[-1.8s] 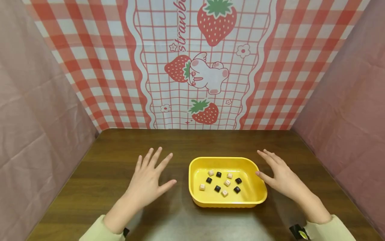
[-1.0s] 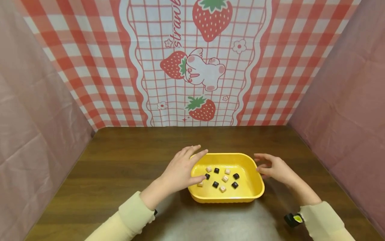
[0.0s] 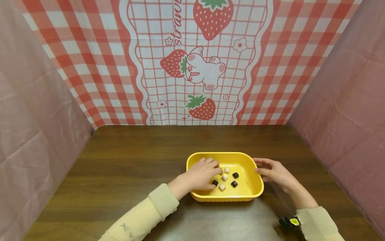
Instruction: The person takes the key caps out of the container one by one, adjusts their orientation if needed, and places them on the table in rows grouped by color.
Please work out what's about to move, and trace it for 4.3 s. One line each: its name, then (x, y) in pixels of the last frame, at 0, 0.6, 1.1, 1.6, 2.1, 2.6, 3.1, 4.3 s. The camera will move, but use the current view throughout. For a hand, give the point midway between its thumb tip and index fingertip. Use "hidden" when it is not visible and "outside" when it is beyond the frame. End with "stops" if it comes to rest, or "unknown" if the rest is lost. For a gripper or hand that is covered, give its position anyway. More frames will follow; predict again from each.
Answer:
black key cap: (215, 183) (214, 182) (212, 177) (199, 162) (180, 152) (173, 153) (173, 157) hidden
left hand: (222, 180) (219, 183) (216, 176) (203, 162) (184, 152) (178, 154) (178, 158) (185, 152)

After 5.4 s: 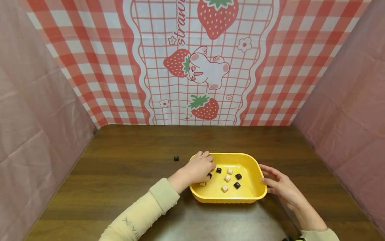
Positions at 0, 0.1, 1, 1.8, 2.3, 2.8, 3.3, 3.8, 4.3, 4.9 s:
black key cap: (209, 175) (209, 175) (206, 167) (180, 152) (168, 153) (168, 156) (169, 157) hidden hidden hidden
left hand: (214, 173) (214, 174) (211, 169) (185, 154) (173, 154) (173, 158) (173, 158) (177, 153) (190, 149) (211, 151)

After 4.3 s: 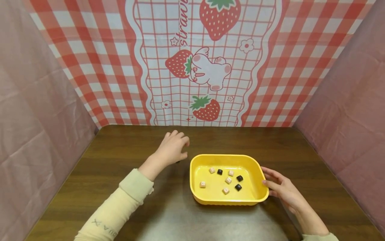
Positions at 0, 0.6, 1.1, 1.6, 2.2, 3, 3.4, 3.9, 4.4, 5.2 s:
black key cap: (220, 172) (220, 172) (220, 172) (220, 172) (220, 171) (220, 171) (211, 166) (194, 151) (176, 146) (164, 154)
left hand: (191, 150) (212, 152) (225, 161) (227, 168) (224, 170) (225, 170) (217, 167) (198, 152) (181, 147) (168, 155)

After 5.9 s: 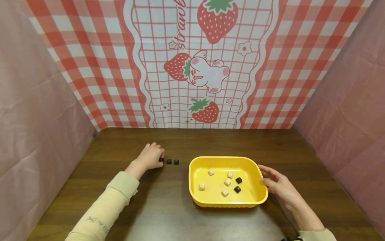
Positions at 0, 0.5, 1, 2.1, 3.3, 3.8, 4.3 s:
left hand: (165, 160) (167, 160) (174, 154) (219, 165) (240, 190) stops

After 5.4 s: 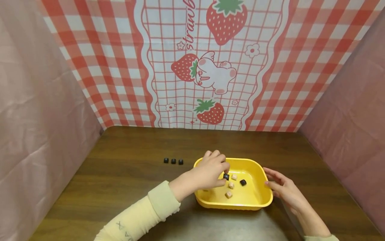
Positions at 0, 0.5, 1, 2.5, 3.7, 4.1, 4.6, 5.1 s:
black key cap: (226, 177) (212, 167) (193, 158) (159, 159) hidden hidden (158, 159) (158, 159)
left hand: (228, 177) (216, 168) (196, 159) (163, 159) (177, 151) (194, 152) (222, 160) (239, 169)

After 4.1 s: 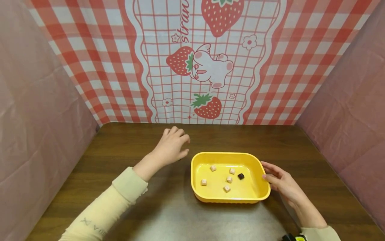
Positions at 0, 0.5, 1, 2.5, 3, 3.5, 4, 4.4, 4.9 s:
black key cap: (241, 176) (241, 176) (241, 176) (238, 179) (236, 176) (231, 171) (222, 165) (209, 156) (188, 150)
left hand: (192, 147) (220, 155) (237, 164) (241, 178) (238, 176) (234, 173) (224, 165) (213, 157) (191, 151)

